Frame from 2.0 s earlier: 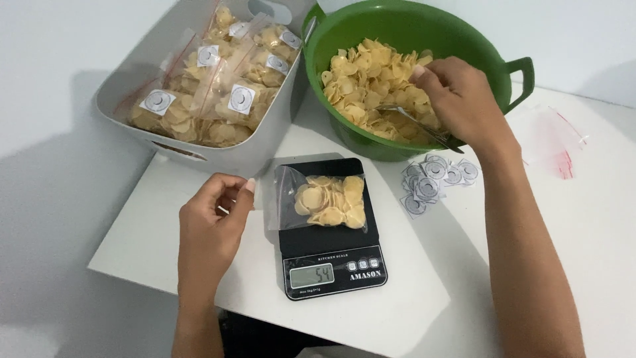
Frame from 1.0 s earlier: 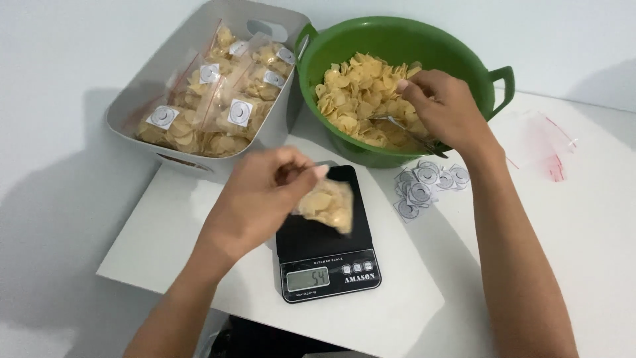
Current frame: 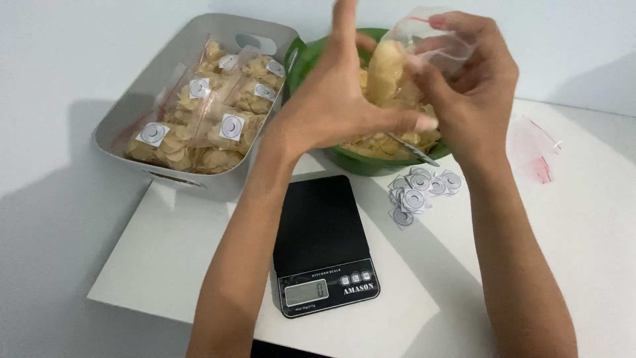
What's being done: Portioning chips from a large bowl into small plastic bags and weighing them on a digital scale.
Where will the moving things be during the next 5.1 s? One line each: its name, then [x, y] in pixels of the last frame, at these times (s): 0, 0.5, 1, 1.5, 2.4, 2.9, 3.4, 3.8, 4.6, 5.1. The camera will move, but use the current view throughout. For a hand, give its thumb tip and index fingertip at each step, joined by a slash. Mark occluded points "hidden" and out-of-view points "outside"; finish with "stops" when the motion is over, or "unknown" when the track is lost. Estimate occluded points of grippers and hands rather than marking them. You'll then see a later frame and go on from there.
clear zip bag of chips: [402, 62] [344, 40] [337, 60] [333, 64] [335, 63] [336, 63] [334, 63] [333, 62] [360, 60] [358, 58]
metal spoon: [409, 147] [392, 134] [403, 103] [390, 87] [393, 96] [393, 103] [392, 95] [396, 90] [462, 31] [467, 40]
left hand: [431, 127]/outside [376, 69]/[343, 29] [345, 45]/[334, 29] [341, 41]/[338, 28] [343, 46]/[336, 26] [344, 49]/[340, 33] [340, 47]/[333, 34] [339, 44]/[331, 31] [377, 74]/[360, 51] [372, 85]/[350, 48]
right hand: [410, 57]/[436, 27] [395, 152]/[402, 124] [425, 86]/[416, 77] [406, 74]/[400, 77] [414, 88]/[396, 95] [419, 93]/[402, 98] [427, 86]/[412, 89] [430, 83]/[410, 86] [515, 34]/[486, 34] [518, 30]/[482, 43]

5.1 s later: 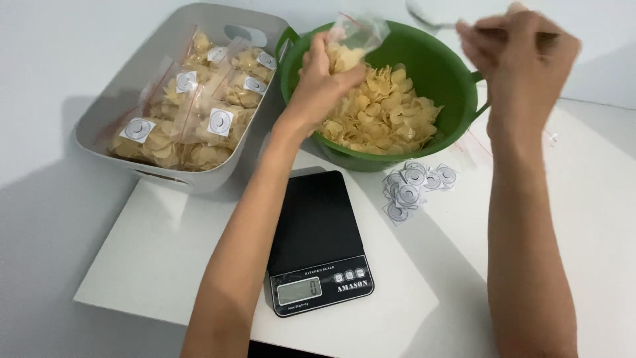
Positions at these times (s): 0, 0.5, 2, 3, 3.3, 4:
clear zip bag of chips: [350, 48] [345, 31] [326, 156] [288, 204] [302, 210] [306, 210]
metal spoon: [462, 27] [419, 106] [416, 134] stops
left hand: [365, 76]/[342, 37] [366, 40]/[339, 0] [342, 118]/[298, 162] [263, 211]/[275, 207] [274, 201]/[284, 203] [268, 208]/[270, 216]
right hand: [515, 16]/[477, 30] [451, 101]/[437, 100] [433, 50]/[436, 37] [415, 70]/[421, 50] stops

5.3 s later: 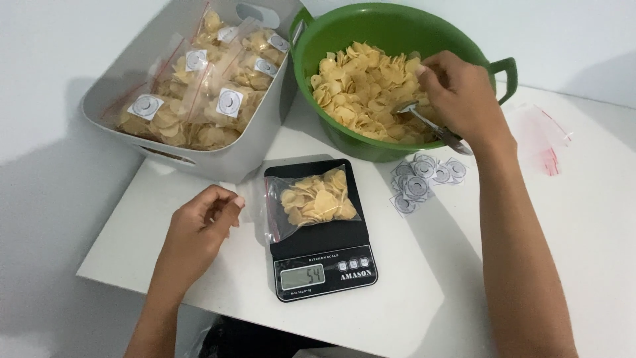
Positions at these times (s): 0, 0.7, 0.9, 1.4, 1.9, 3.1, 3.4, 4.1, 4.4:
clear zip bag of chips: [312, 201] [316, 198] [325, 194] [351, 118] [360, 92] [373, 31] [347, 22] [339, 30] [341, 32]
metal spoon: [431, 125] [431, 125] [431, 125] [431, 125] [431, 125] [431, 125] [427, 116] [418, 75] [405, 79]
left hand: [239, 202]/[242, 214] [283, 189]/[281, 198] [309, 173]/[307, 182] [352, 41]/[346, 61] [369, 37]/outside [386, 79]/[371, 2] [385, 39]/outside [353, 11]/[345, 1] [355, 12]/outside
right hand: [422, 69]/[421, 75] [422, 69]/[421, 79] [423, 68]/[421, 77] [431, 58]/[427, 56] [358, 117]/[391, 20] [446, 47]/[465, 53] [437, 126]/[440, 119] [435, 55]/[427, 61] [434, 48]/[413, 71]

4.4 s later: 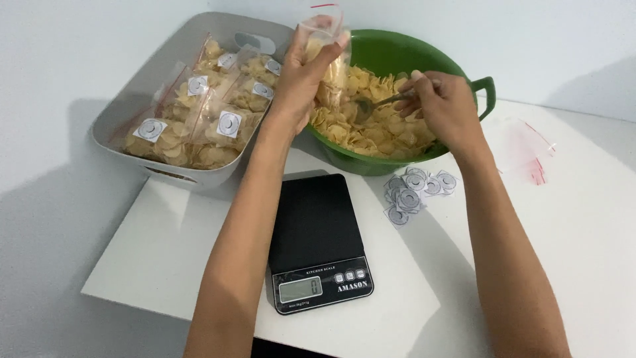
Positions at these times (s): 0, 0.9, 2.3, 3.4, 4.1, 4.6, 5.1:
clear zip bag of chips: [330, 60] [328, 57] [345, 63] [369, 93] [309, 191] [313, 208] [310, 215]
metal spoon: [391, 100] [400, 87] [446, 57] [412, 138] [404, 140] stops
left hand: [341, 44]/[334, 26] [341, 40]/[298, 21] [350, 67]/[343, 48] [395, 50]/[389, 46] [285, 161]/[284, 186] [281, 199]/[293, 204] [270, 217]/[273, 215]
right hand: [415, 72]/[398, 93] [435, 74]/[414, 85] [474, 50]/[448, 65] [411, 98]/[412, 105] [409, 91]/[417, 109] [412, 98]/[417, 107] [412, 99]/[415, 109]

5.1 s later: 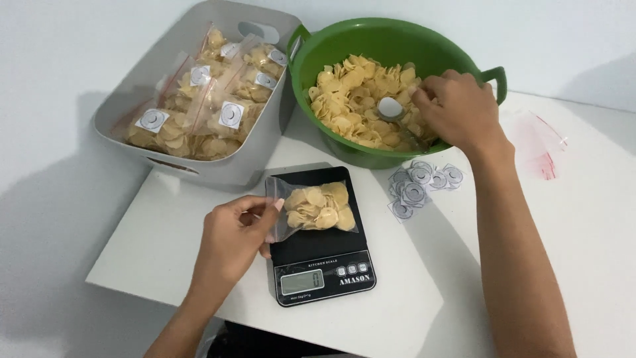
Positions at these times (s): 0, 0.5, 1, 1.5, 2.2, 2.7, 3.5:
clear zip bag of chips: [313, 208] [312, 209] [312, 209] [312, 209] [327, 200] [376, 97] [419, 64]
left hand: [273, 209]/[276, 207] [238, 198]/[242, 202] [238, 201]/[241, 202] [265, 207]/[266, 217] [342, 167]/[326, 186] [399, 33]/[370, 73] [455, 121]/outside
right hand: [420, 90]/[423, 100] [420, 94]/[431, 111] [412, 102]/[419, 102] [412, 104]/[419, 101] [414, 95]/[419, 96] [390, 57]/[417, 62] [484, 34]/[474, 59]

